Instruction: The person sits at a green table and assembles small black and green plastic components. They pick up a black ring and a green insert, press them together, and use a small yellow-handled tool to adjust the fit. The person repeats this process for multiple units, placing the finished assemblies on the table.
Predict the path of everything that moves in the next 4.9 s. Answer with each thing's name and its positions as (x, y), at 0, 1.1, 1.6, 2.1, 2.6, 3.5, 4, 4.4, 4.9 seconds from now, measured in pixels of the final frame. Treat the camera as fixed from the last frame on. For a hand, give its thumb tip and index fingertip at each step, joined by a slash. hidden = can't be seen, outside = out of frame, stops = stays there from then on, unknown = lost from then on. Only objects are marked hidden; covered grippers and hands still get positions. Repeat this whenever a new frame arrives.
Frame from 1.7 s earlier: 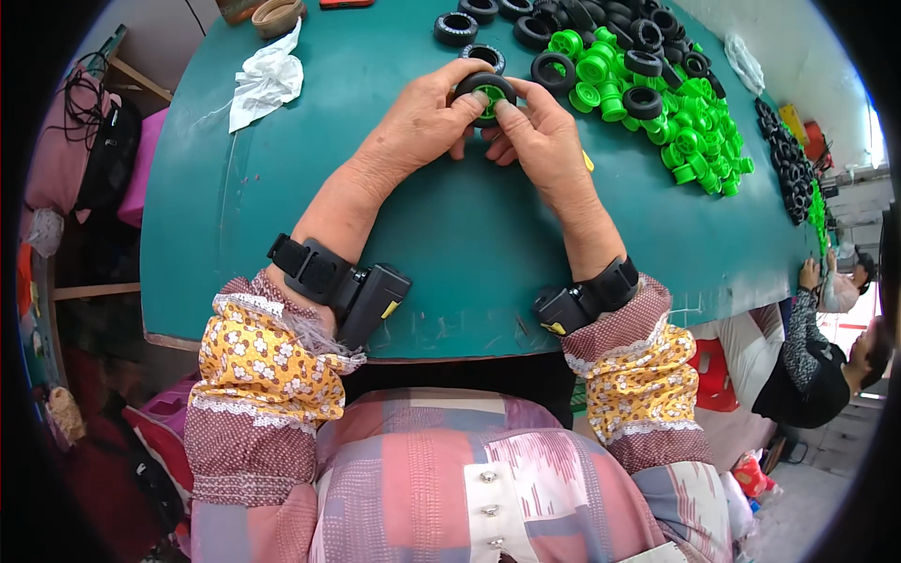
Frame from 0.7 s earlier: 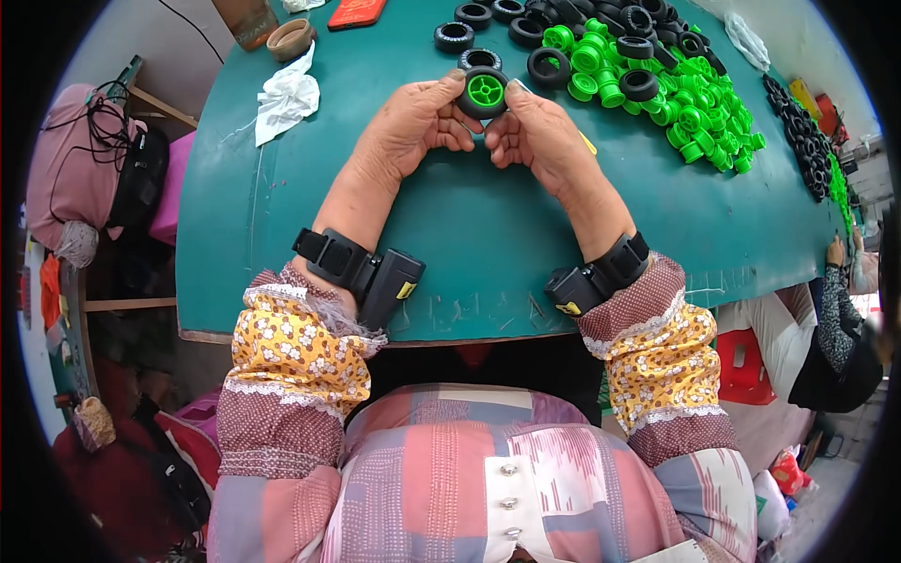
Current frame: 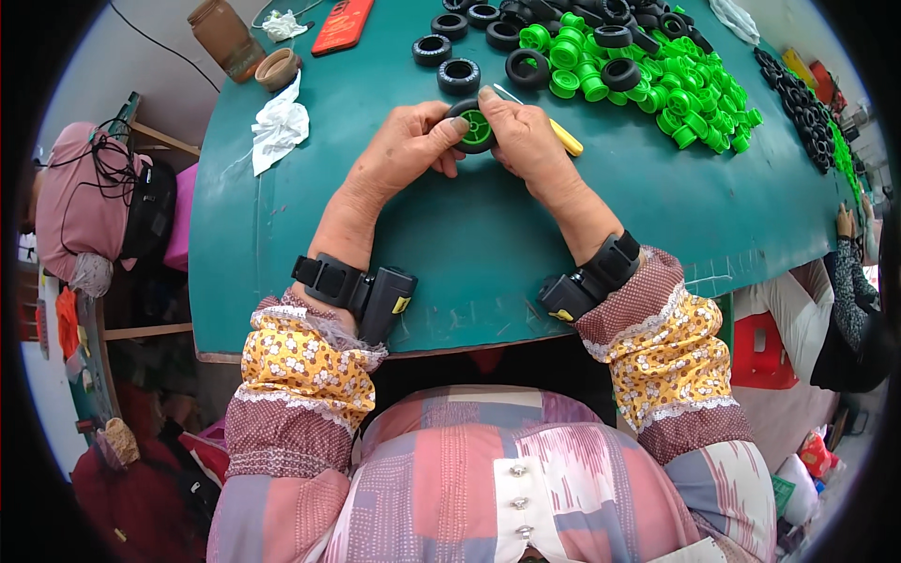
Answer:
black toy wheel with green hub: (472, 125) (466, 131) (467, 97) (444, 118) (467, 127) (469, 109) (475, 123) (476, 119) (512, 132)
left hand: (467, 122)/(467, 132) (462, 83)/(476, 101) (436, 80)/(462, 94) (427, 90)/(463, 89) (473, 116)/(484, 95) (461, 102)/(465, 97) (462, 114)/(467, 113) (490, 129)/(493, 109) (497, 137)/(505, 125)
right hand: (481, 92)/(481, 134) (482, 95)/(477, 122) (460, 109)/(476, 96) (434, 158)/(462, 79) (447, 152)/(462, 99) (471, 111)/(469, 93) (450, 153)/(467, 87) (456, 150)/(473, 91) (496, 156)/(521, 106)

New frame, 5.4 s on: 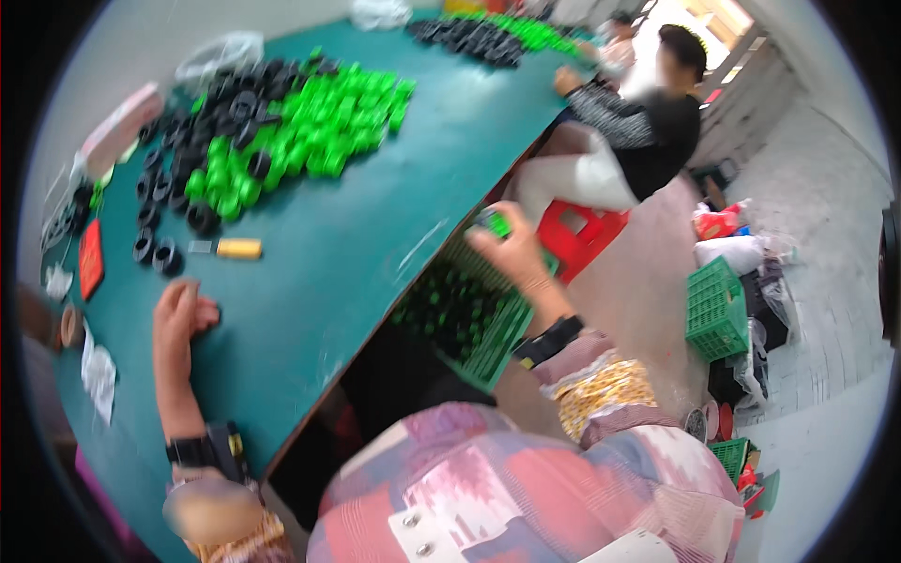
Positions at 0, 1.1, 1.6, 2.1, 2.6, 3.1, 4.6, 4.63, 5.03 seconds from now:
black rubber tire with white lettering: (167, 259) (167, 259) (166, 292) (150, 312) (156, 307) (152, 301) (157, 304) (157, 304) (152, 296)
green plastic wheel hub: hidden hidden hidden hidden (238, 212) (159, 265) (161, 301) (160, 301) (159, 293)
left hand: (193, 283)/(199, 282) (197, 287)/(210, 293) (137, 283)/(150, 297) (131, 290)/(153, 287) (131, 282)/(158, 288) (123, 285)/(152, 283) (125, 286)/(158, 281) (125, 286)/(158, 280) (159, 290)/(159, 275)
right hand: (473, 237)/(491, 214) (176, 255)/(175, 232) (169, 296)/(163, 286) (215, 240)/(213, 206) (236, 225)/(241, 206) (157, 261)/(167, 257) (151, 283)/(159, 258) (150, 283)/(157, 253) (155, 269)/(154, 291)

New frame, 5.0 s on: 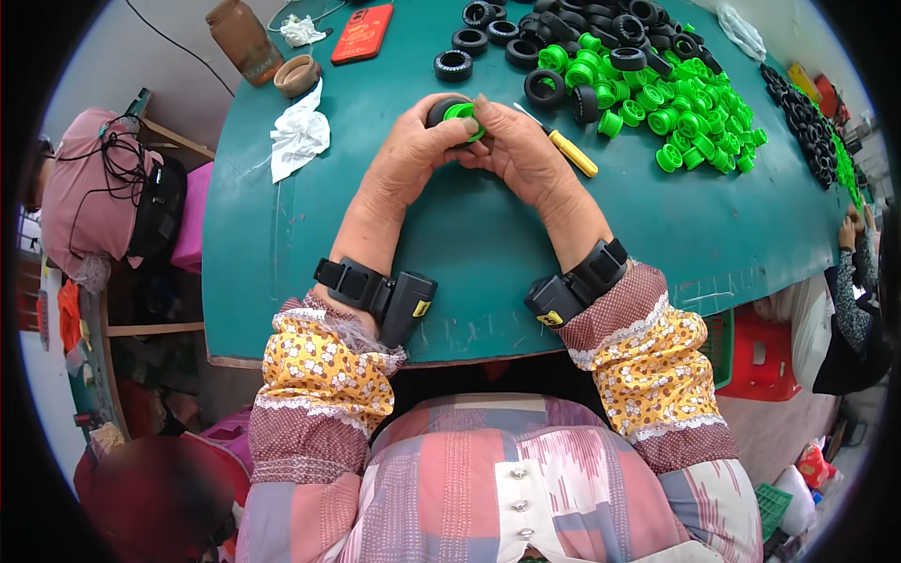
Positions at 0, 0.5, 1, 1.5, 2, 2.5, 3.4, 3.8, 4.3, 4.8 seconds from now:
black rubber tire with white lettering: (452, 118) (455, 116) (460, 115) (446, 108) (459, 118) (466, 119) (476, 96) (486, 105) (456, 111) (496, 96)
green plastic wheel hub: (463, 121) (462, 121) (465, 119) (453, 109) (460, 122) (467, 123) (477, 107) (486, 99) (457, 113) (501, 96)
left hand: (472, 122)/(471, 104) (476, 131)/(476, 104) (476, 131)/(473, 100) (457, 107)/(455, 88) (467, 124)/(468, 105) (475, 125)/(466, 101) (469, 114)/(464, 78) (481, 111)/(468, 85) (453, 101)/(458, 96) (507, 98)/(501, 87)
right hand: (480, 99)/(454, 114) (483, 102)/(457, 107) (485, 98)/(460, 100) (482, 100)/(472, 98) (466, 116)/(472, 103) (478, 113)/(471, 107) (494, 102)/(483, 83) (512, 94)/(495, 91) (477, 108)/(466, 108) (521, 89)/(502, 93)

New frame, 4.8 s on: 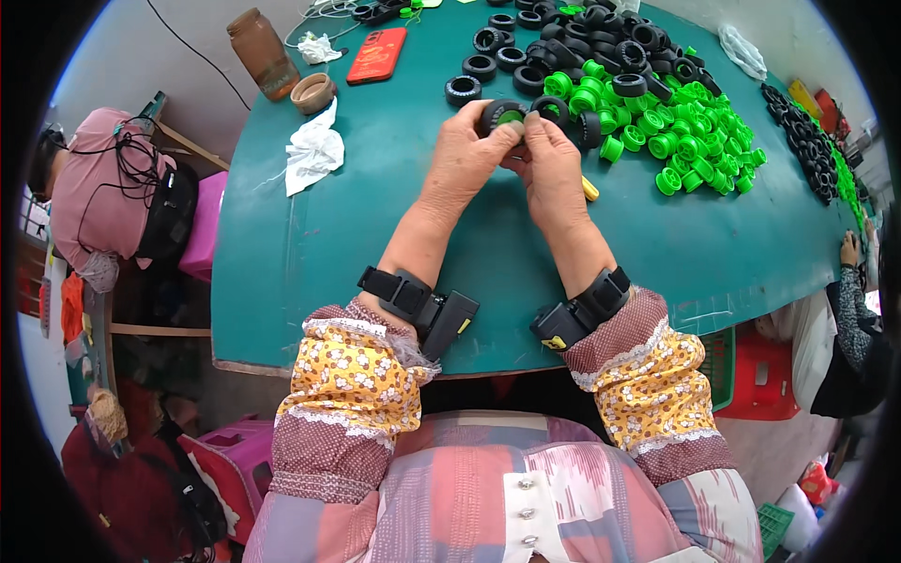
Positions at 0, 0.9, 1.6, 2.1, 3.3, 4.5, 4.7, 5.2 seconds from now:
black rubber tire with white lettering: (504, 122) (489, 148) (498, 154) (476, 132) (479, 149) (487, 142) (483, 152) (501, 148)
green plastic wheel hub: (508, 122) (492, 150) (506, 159) (479, 133) (482, 152) (488, 141) (484, 155) (506, 150)
left hand: (514, 124)/(509, 113) (507, 162)/(509, 166) (513, 176)/(515, 171) (489, 143)/(492, 138) (500, 165)/(500, 176) (500, 150)/(492, 146) (499, 165)/(495, 163) (517, 163)/(517, 157)
right hand: (527, 115)/(509, 119) (504, 125)/(485, 136) (513, 126)/(497, 141) (500, 129)/(480, 136) (498, 130)/(478, 142) (504, 127)/(493, 130) (495, 132)/(479, 136) (517, 123)/(500, 141)

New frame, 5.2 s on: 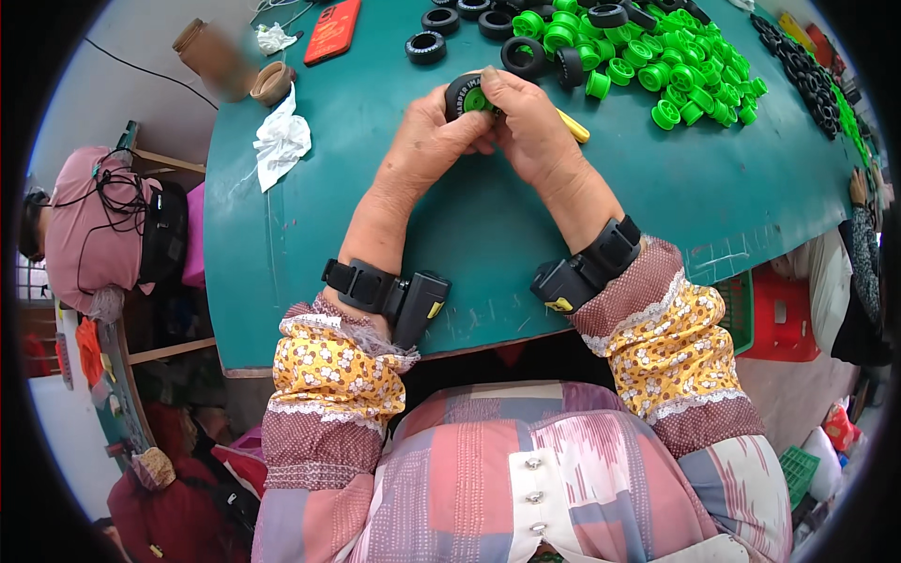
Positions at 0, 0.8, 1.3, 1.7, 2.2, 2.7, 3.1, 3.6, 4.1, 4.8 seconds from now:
black rubber tire with white lettering: (472, 99) (446, 83) (446, 108) (460, 106) (467, 103) (445, 98) (447, 98) (461, 103) (437, 91) (456, 83)
green plastic wheel hub: (477, 100) (449, 83) (447, 105) (464, 107) (471, 105) (447, 97) (449, 98) (467, 106) (437, 90) (454, 82)
left hand: (491, 111)/(492, 105) (462, 88)/(457, 80) (469, 112)/(470, 100) (483, 119)/(481, 107) (489, 109)/(483, 93) (445, 82)/(449, 91) (472, 99)/(470, 104) (488, 118)/(487, 117) (440, 84)/(463, 92) (426, 84)/(443, 86)
right hand: (485, 68)/(469, 91) (471, 75)/(453, 86) (456, 84)/(443, 85) (470, 80)/(450, 83) (474, 74)/(457, 85) (470, 80)/(457, 92) (470, 78)/(459, 86) (479, 71)/(456, 94) (452, 98)/(447, 72) (439, 113)/(473, 73)

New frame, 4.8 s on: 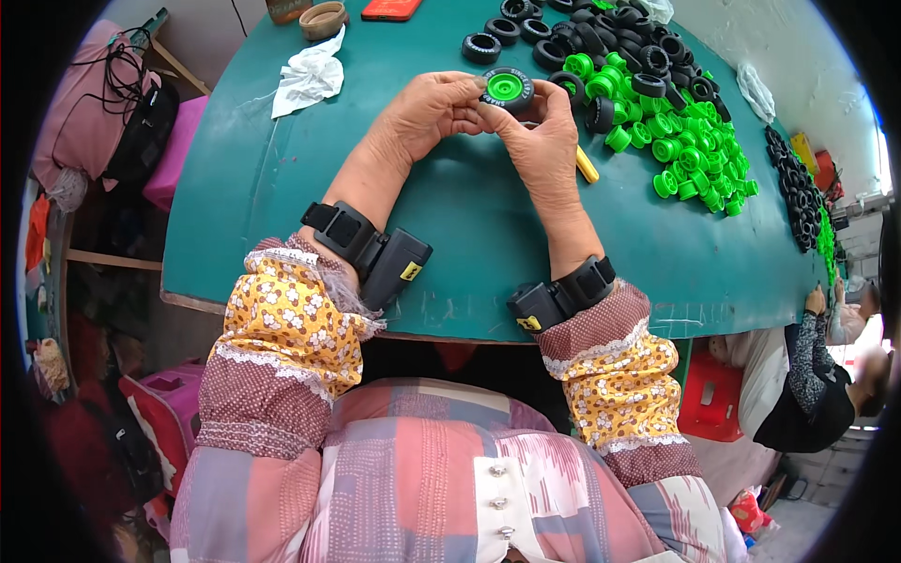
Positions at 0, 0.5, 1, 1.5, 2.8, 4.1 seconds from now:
black rubber tire with white lettering: (505, 89) (493, 92) (503, 95) (505, 91) (462, 80) (451, 82)
green plastic wheel hub: (504, 87) (493, 92) (503, 94) (496, 92) (465, 79) (454, 84)
yellow-handled screwdriver: (583, 162) (583, 162) (583, 162) (583, 162) (552, 135) (501, 111)
left hand: (480, 78)/(491, 88) (479, 86)/(482, 81) (492, 84)/(496, 77) (492, 74)/(489, 87) (471, 72)/(480, 67) (471, 95)/(469, 69)
right hand: (482, 108)/(521, 87) (490, 105)/(508, 86) (523, 96)/(502, 114) (496, 106)/(515, 103) (543, 142)/(556, 137) (486, 116)/(473, 83)

